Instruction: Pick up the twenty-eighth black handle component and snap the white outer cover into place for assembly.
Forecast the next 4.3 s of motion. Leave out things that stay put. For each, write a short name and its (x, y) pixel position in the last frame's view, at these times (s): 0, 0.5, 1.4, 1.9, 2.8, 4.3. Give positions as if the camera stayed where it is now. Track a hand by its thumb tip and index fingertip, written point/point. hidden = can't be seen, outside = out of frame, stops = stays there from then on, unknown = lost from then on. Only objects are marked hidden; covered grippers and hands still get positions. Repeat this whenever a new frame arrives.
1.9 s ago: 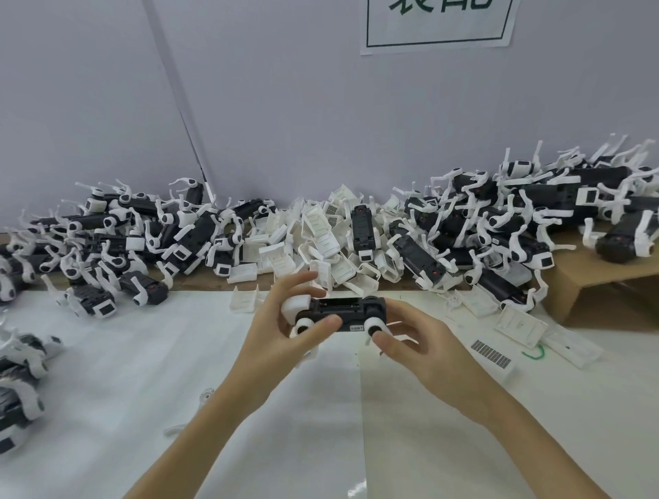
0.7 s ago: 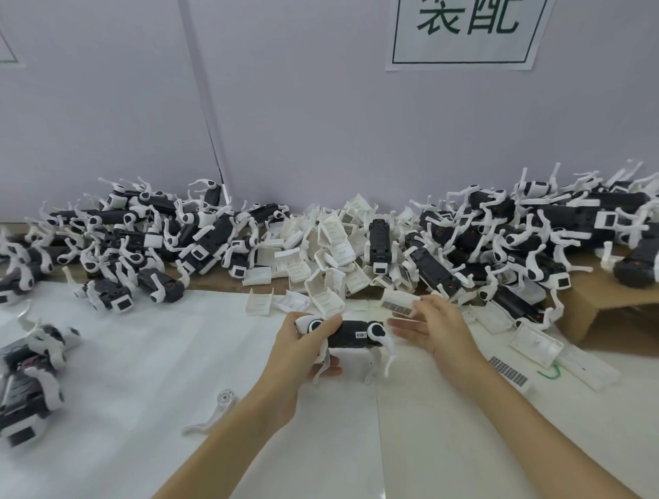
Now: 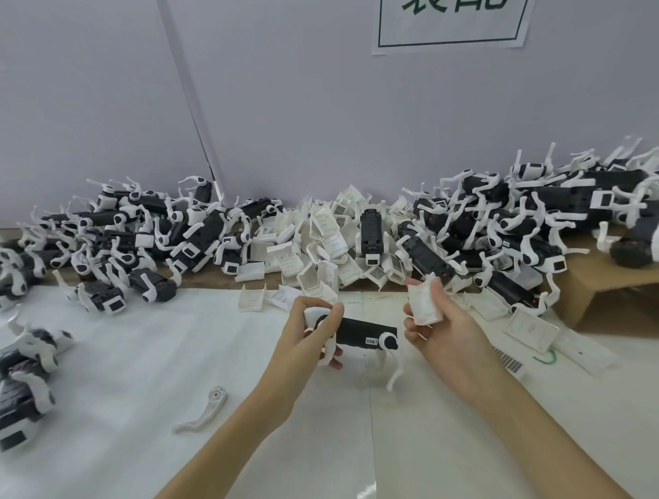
white cover with grille pattern: (423, 303) (358, 325) (355, 316) (360, 314) (355, 339) (368, 325)
left hand: (343, 305)/(336, 312) (333, 306)/(338, 311) (351, 334)/(342, 307) (354, 336)/(342, 286) (344, 329)/(334, 294) (350, 330)/(347, 290)
right hand: (431, 278)/(403, 286) (346, 352)/(347, 313) (359, 347)/(371, 313) (363, 345)/(363, 306) (355, 341)/(359, 319) (382, 308)/(356, 333)

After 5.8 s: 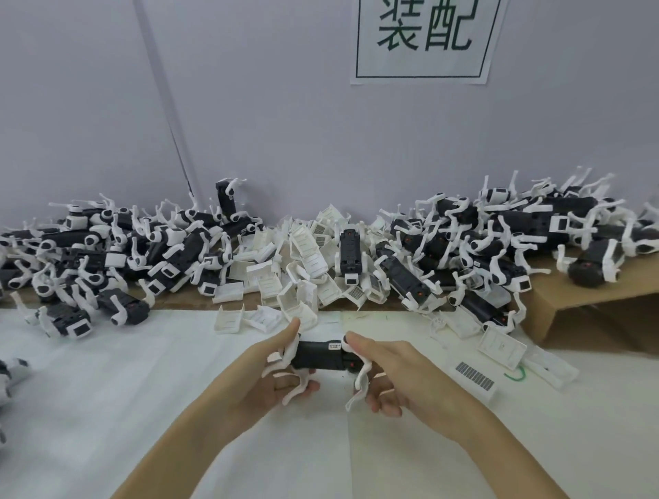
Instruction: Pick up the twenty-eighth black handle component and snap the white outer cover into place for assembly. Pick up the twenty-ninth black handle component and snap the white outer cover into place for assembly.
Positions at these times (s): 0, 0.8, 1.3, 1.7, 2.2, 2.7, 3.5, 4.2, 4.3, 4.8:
black toy body with white legs: (184, 254) (184, 254) (190, 247) (182, 239) (199, 318) (304, 309) (347, 344) (341, 346) (341, 349) (329, 349)
left hand: (302, 321)/(318, 348) (245, 293)/(232, 280) (171, 261)/(176, 254) (176, 272)/(177, 274) (238, 327)/(211, 310) (294, 341)/(295, 308) (325, 333)/(326, 345) (299, 320)/(318, 317) (322, 328)/(324, 324) (329, 350)/(315, 321)
right hand: (345, 335)/(347, 373) (389, 327)/(370, 332) (380, 331)/(361, 339) (380, 334)/(362, 341) (380, 341)/(361, 345) (378, 327)/(358, 328) (371, 336)/(358, 337) (372, 331)/(371, 309) (366, 342)/(367, 306) (341, 376)/(336, 325)

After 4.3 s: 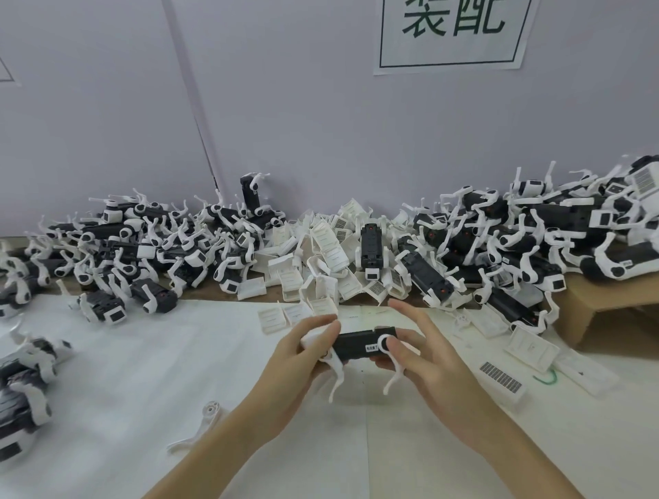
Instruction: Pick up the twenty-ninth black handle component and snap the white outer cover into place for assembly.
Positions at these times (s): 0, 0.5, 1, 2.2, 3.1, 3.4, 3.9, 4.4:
black toy body with white legs: (359, 344) (348, 342) (367, 350) (357, 330) (370, 367) (350, 343) (392, 362) (386, 363)
left hand: (341, 322)/(343, 318) (347, 344)/(334, 315) (354, 334)/(368, 314) (348, 355)/(330, 313) (358, 359)/(350, 347) (333, 315)/(337, 338) (388, 389)/(368, 318) (383, 358)/(371, 338)
right hand: (385, 338)/(388, 301) (360, 371)/(356, 319) (368, 370)/(354, 340) (384, 353)/(388, 301) (417, 318)/(376, 371) (381, 337)/(371, 337) (395, 337)/(386, 376) (391, 334)/(381, 380)

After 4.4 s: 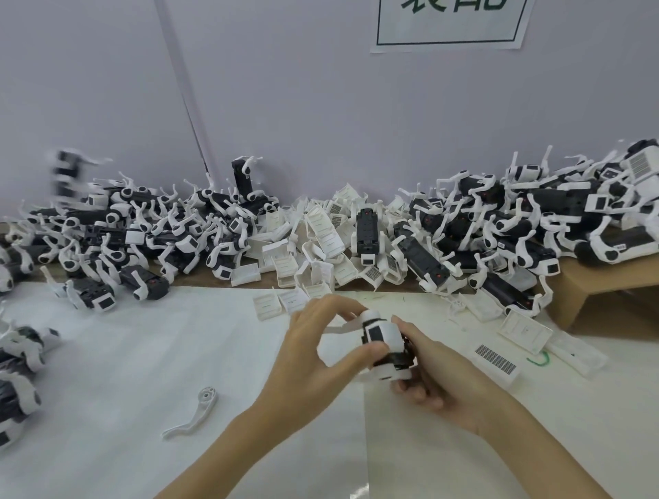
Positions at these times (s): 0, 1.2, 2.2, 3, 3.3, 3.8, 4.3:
black toy body with white legs: (386, 346) (266, 284) (345, 333) (354, 331) stops
white cover with grille pattern: (319, 291) (337, 291) (364, 329) (361, 320) (358, 323) (354, 326) (352, 338)
left hand: (383, 341)/(370, 321) (254, 272)/(261, 294) (320, 312)/(323, 322) (353, 331)/(349, 292) (350, 334)/(347, 308) (339, 311)/(334, 286) (341, 322)/(337, 296)
right hand: (388, 318)/(379, 364) (337, 305)/(349, 277) (354, 323)/(357, 306) (347, 344)/(367, 315) (345, 348)/(365, 325) (366, 349)/(365, 306) (361, 345)/(363, 332)

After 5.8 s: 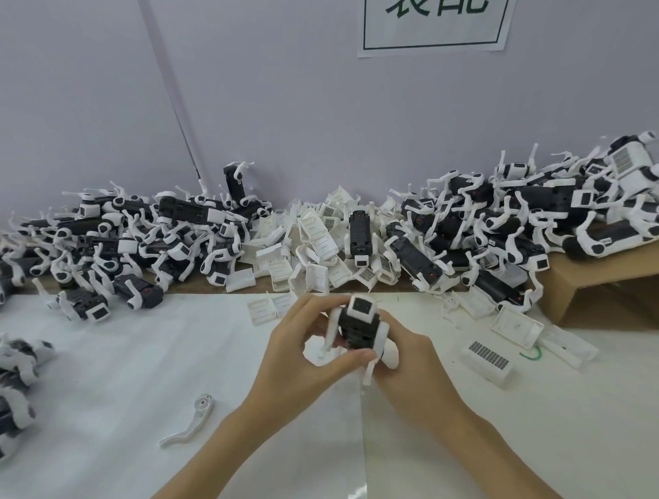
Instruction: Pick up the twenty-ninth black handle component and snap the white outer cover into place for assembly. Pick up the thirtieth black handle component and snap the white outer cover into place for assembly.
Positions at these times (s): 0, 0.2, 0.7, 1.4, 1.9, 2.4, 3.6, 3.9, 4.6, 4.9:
black toy body with white legs: (359, 326) (364, 329) (356, 333) (346, 327) (401, 254) hidden hidden hidden hidden hidden
white cover with grille pattern: hidden hidden (363, 326) (351, 324) (406, 238) hidden hidden hidden hidden hidden
black toy body with white legs: (138, 291) (138, 291) (138, 291) (138, 291) (138, 291) (138, 291) (332, 323) (359, 324) (355, 335) (368, 328)
left hand: (371, 350)/(354, 301) (366, 342)/(361, 309) (352, 340)/(341, 300) (341, 346)/(326, 299) (292, 295)/(316, 295) (285, 305)/(280, 295) (343, 320)/(328, 317) (341, 330)/(334, 297) (343, 356)/(338, 301) (352, 387)/(341, 297)
right hand: (361, 352)/(350, 319) (359, 350)/(349, 320) (365, 352)/(356, 298) (357, 358)/(369, 300) (440, 238)/(404, 260) (397, 298)/(371, 309) (386, 307)/(367, 332) (395, 301)/(365, 320) (409, 296)/(366, 309) (399, 315)/(393, 293)

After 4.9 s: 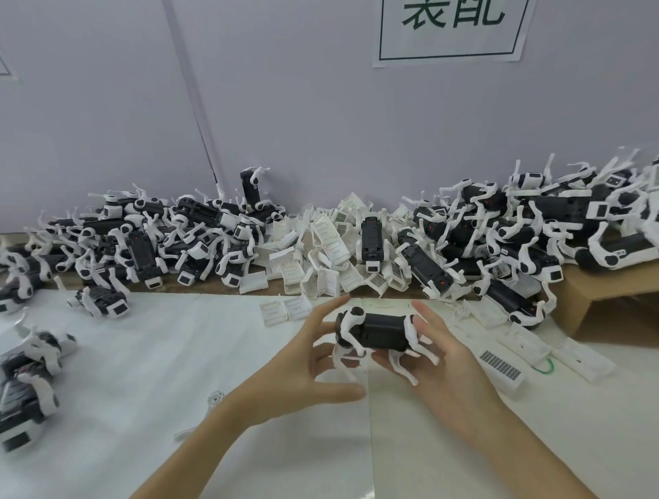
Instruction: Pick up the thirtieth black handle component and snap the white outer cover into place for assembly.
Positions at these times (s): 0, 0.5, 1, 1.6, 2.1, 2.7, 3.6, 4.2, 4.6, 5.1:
black toy body with white legs: (379, 331) (373, 329) (362, 313) (383, 329) (368, 333) (354, 322) (362, 343) (371, 346) (366, 339) (343, 336)
left hand: (361, 390)/(352, 301) (344, 325)/(354, 309) (342, 343)/(347, 328) (385, 361)/(376, 312) (365, 334)/(362, 324) (345, 343)/(340, 310) (393, 370)/(361, 317) (369, 371)/(358, 307) (348, 363)/(349, 303) (335, 313)/(341, 330)
right hand: (409, 320)/(404, 299) (389, 322)/(395, 301) (380, 347)/(366, 323) (383, 353)/(374, 318) (384, 350)/(378, 310) (393, 337)/(381, 306) (358, 365)/(348, 329) (370, 369)/(381, 331) (380, 360)/(395, 301) (380, 320)/(368, 324)

